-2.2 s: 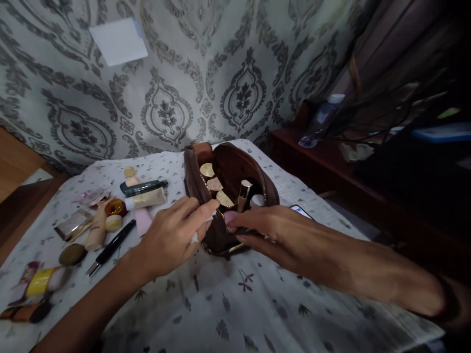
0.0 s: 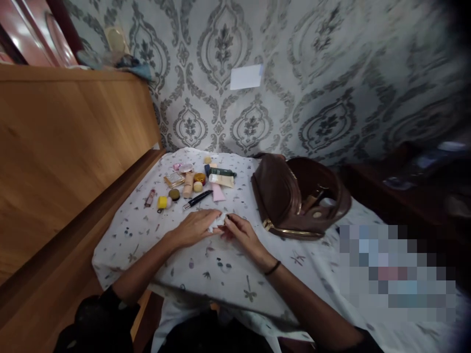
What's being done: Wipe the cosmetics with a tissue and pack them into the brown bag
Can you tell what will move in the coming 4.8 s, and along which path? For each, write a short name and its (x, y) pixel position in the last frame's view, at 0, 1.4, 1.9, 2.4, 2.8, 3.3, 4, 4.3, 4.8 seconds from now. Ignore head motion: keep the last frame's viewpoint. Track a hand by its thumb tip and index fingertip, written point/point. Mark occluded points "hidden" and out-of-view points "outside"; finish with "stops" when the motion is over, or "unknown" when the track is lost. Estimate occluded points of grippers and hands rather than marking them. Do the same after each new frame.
white tissue: (217, 223) (213, 216) (211, 212) (213, 216) (213, 217) (211, 204) (214, 214) (213, 212) (225, 219)
slim gold and black cosmetic bottle: (222, 227) (228, 210) (229, 213) (228, 213) (226, 214) (226, 213) (222, 225) (225, 229) (227, 209)
left hand: (221, 228)/(222, 217) (215, 201)/(219, 207) (220, 209)/(217, 215) (221, 211)/(218, 212) (220, 213)/(216, 216) (209, 197)/(212, 195) (220, 210)/(215, 216) (218, 210)/(215, 212) (234, 219)/(231, 209)
right hand: (224, 220)/(219, 223) (236, 212)/(233, 208) (236, 212)/(233, 210) (237, 211)/(233, 211) (236, 212)/(232, 215) (233, 214)/(230, 213) (225, 220)/(227, 231) (228, 218)/(224, 234) (230, 214)/(230, 229)

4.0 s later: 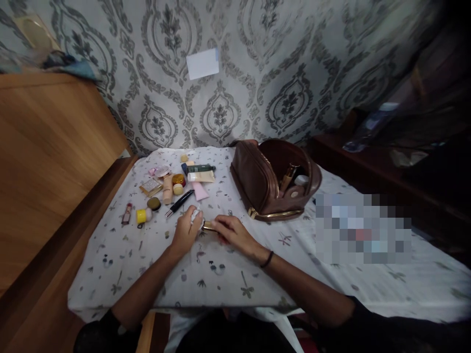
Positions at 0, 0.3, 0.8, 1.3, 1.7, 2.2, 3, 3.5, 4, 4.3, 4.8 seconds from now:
white tissue: (197, 218) (194, 216) (208, 221) (207, 220) (203, 220) (196, 221) (238, 203) (256, 192) (275, 181) stops
slim gold and black cosmetic bottle: (208, 227) (211, 230) (209, 208) (215, 217) (209, 229) (208, 217) (247, 229) (325, 162) (304, 175) (294, 181) (286, 191)
left hand: (201, 212)/(198, 220) (199, 213)/(196, 215) (216, 219)/(213, 208) (213, 222)/(211, 222) (208, 216)/(205, 224) (196, 204)/(202, 210) (241, 192)/(233, 193) (278, 182)/(280, 171) (271, 184)/(285, 169) stops
right hand: (207, 222)/(213, 232) (210, 219)/(210, 237) (211, 216)/(216, 230) (215, 216)/(212, 207) (210, 222)/(211, 217) (215, 215)/(217, 215) (250, 234)/(233, 212) (335, 162)/(322, 154) (306, 180)/(299, 177) (296, 187)/(293, 187) (291, 197)/(291, 196)

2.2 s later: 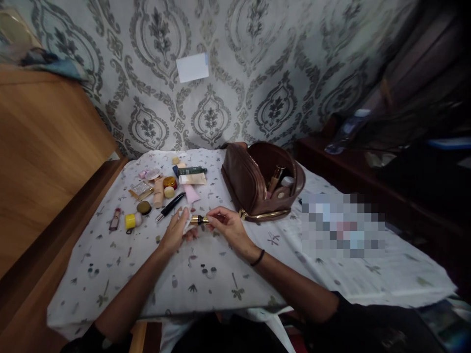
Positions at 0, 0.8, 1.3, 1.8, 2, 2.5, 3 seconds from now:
white tissue: (187, 224) (228, 205) (245, 194) (262, 183) stops
slim gold and black cosmetic bottle: (199, 220) (236, 231) (307, 164) (289, 177) (280, 183) (273, 192) hidden
left hand: (187, 207)/(194, 212) (230, 195)/(224, 195) (265, 184)/(267, 173) (259, 186)/(272, 171) stops
right hand: (206, 218)/(207, 218) (239, 236)/(223, 214) (315, 165)/(305, 157) (290, 181)/(284, 179) (282, 188)/(279, 188) (278, 197)/(278, 197) (278, 194)/(272, 192)

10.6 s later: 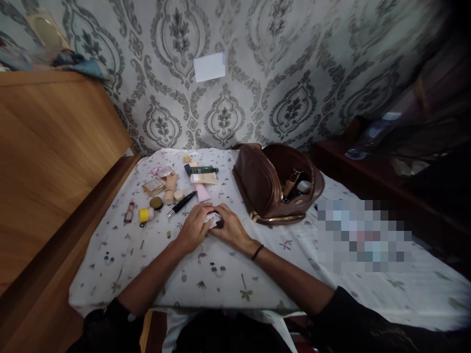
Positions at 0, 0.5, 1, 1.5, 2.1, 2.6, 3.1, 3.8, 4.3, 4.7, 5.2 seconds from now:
white tissue: (212, 219) (200, 215) (201, 223) (195, 215) (202, 213) (205, 215) (208, 213) (205, 214) (202, 215) (204, 218) (197, 217)
red jar with gold lid: (219, 222) (204, 226) (212, 208) (210, 212) (210, 217) (215, 218) (215, 218) (208, 215) (215, 211) (217, 213) (205, 228)
left hand: (211, 219)/(216, 211) (198, 212)/(207, 208) (209, 217)/(212, 201) (194, 201)/(198, 200) (215, 230)/(207, 203) (209, 223)/(212, 207) (214, 225)/(215, 206) (212, 224)/(206, 217) (212, 223)/(205, 195) (206, 215)/(206, 204) (203, 206)/(204, 208)
right hand: (209, 225)/(206, 210) (205, 235)/(203, 204) (207, 218)/(212, 198) (212, 212)/(208, 205) (209, 219)/(206, 205) (212, 214)/(207, 211) (217, 217)/(213, 210) (208, 232)/(209, 209) (209, 223)/(214, 203) (210, 219)/(213, 210) (205, 244)/(199, 218)

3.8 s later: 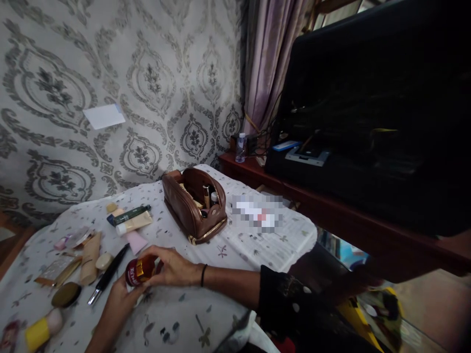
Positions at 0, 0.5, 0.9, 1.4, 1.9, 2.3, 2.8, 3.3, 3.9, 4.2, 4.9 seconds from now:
white tissue: (135, 271) (133, 273) (139, 275) (128, 280) (155, 260) (176, 244) hidden hidden hidden hidden hidden
red jar with gold lid: (141, 270) (148, 259) (152, 260) (141, 288) (153, 264) (218, 192) (227, 199) (230, 199) (212, 196) (211, 202) (207, 204)
left hand: (149, 276)/(144, 270) (145, 277)/(134, 246) (139, 270)/(140, 254) (132, 261)/(137, 262) unknown
right hand: (139, 294)/(137, 263) (143, 278)/(145, 250) (143, 272)/(148, 259) (143, 311)/(130, 280) (160, 283)/(152, 245) (225, 199)/(221, 185) (233, 201)/(230, 190) (234, 202)/(231, 186) (215, 204)/(210, 189) (212, 206)/(204, 197) (208, 206)/(207, 208)

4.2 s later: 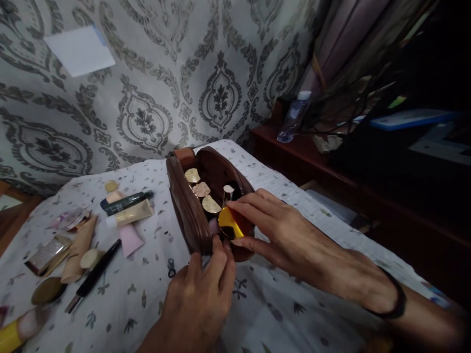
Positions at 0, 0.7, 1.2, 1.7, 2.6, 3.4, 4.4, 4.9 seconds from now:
red jar with gold lid: (233, 224) (223, 220) (222, 217) (224, 223) (224, 223) (227, 221) (230, 225) (230, 225)
left hand: (211, 270)/(228, 244) (208, 270)/(226, 245) (210, 268)/(226, 244) (209, 267)/(227, 243) (218, 269)/(229, 245) (216, 269)/(229, 242) (206, 267)/(227, 241) (185, 293)/(199, 261)
right hand: (232, 237)/(221, 213) (225, 227)/(224, 228) (234, 226)/(232, 232) (228, 222)/(219, 225) (226, 230)/(224, 222) (222, 222)/(235, 224) (223, 204)/(224, 212) (211, 203)/(219, 216)

